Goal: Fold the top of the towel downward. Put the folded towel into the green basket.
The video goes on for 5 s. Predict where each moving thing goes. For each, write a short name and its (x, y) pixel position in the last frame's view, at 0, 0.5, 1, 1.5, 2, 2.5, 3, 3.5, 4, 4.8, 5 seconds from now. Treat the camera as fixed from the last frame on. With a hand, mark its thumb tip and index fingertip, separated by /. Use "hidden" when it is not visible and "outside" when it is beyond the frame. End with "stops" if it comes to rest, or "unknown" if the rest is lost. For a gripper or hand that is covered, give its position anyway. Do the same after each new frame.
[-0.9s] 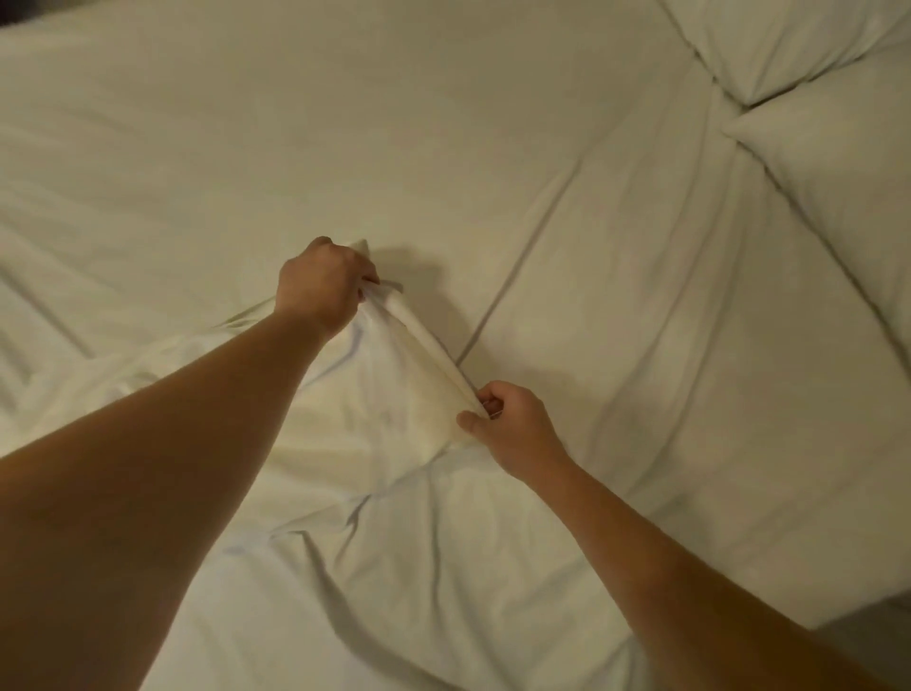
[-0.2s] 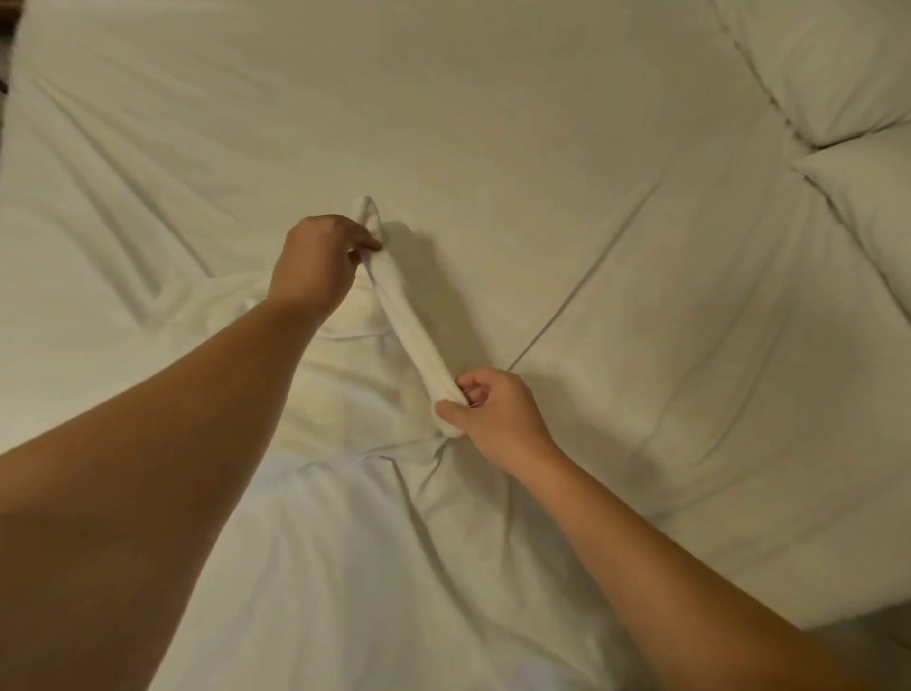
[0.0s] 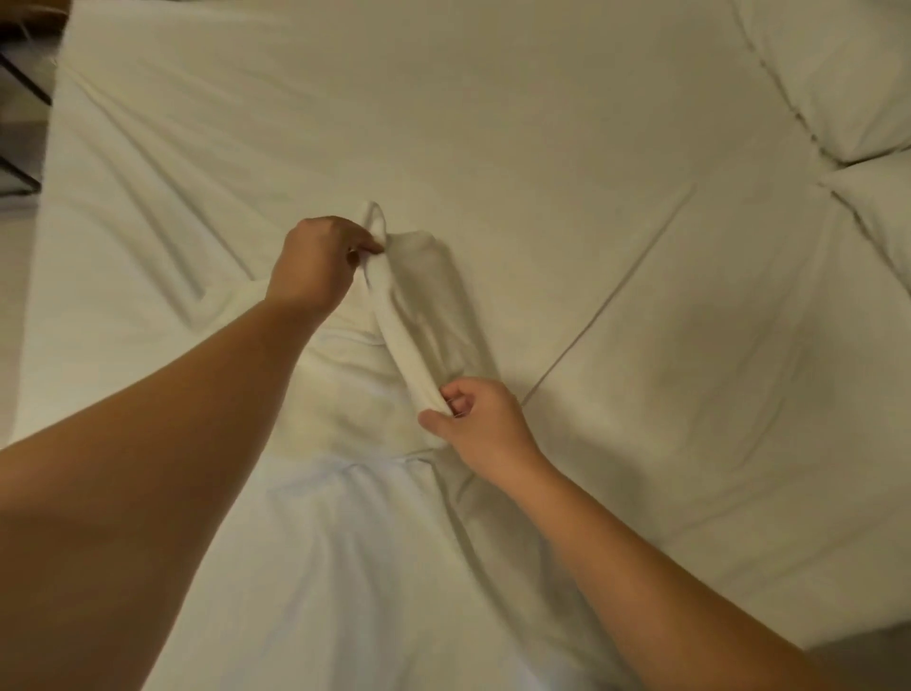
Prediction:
white towel: (382, 353) (302, 332) (282, 350) (288, 362) (284, 366) (286, 366) (290, 364) (295, 361) (289, 368) (115, 646) outside
left hand: (348, 257)/(374, 246) (213, 258)/(245, 256) (170, 309)/(199, 302) (173, 331)/(195, 324) (195, 380)/(172, 358) (223, 402)/(194, 379) (232, 387)/(224, 353) (259, 385)/(240, 351) (242, 391)/(226, 356) outside outside
right hand: (422, 418)/(435, 415) (261, 410)/(271, 405) (208, 444)/(212, 434) (201, 475)/(204, 443) (295, 414)/(292, 379) (356, 368)/(357, 328) (355, 362)/(350, 319) (354, 356)/(340, 317) (348, 354)/(327, 316) (208, 547)/(129, 502) (86, 687)/outside

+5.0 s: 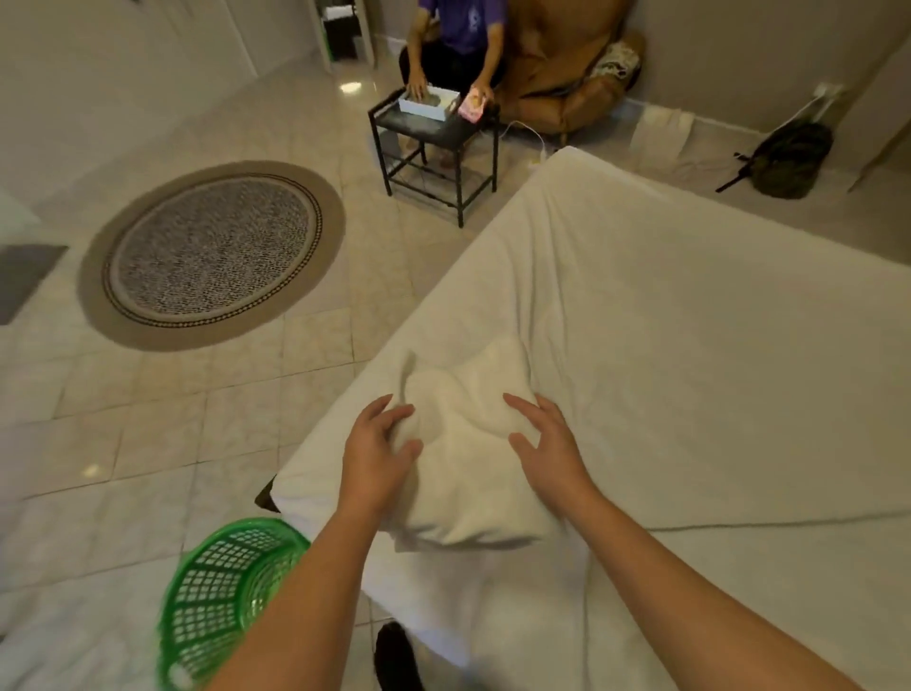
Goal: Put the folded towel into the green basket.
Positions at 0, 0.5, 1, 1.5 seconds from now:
white towel: (463, 449) (271, 505) (153, 584) (174, 604)
left hand: (419, 443)/(414, 409) (228, 513)/(220, 482) (114, 600)/(106, 576) (148, 621)/(137, 604)
right hand: (516, 437)/(504, 398) (321, 475)/(304, 443) (198, 538)/(183, 514) (210, 564)/(197, 547)

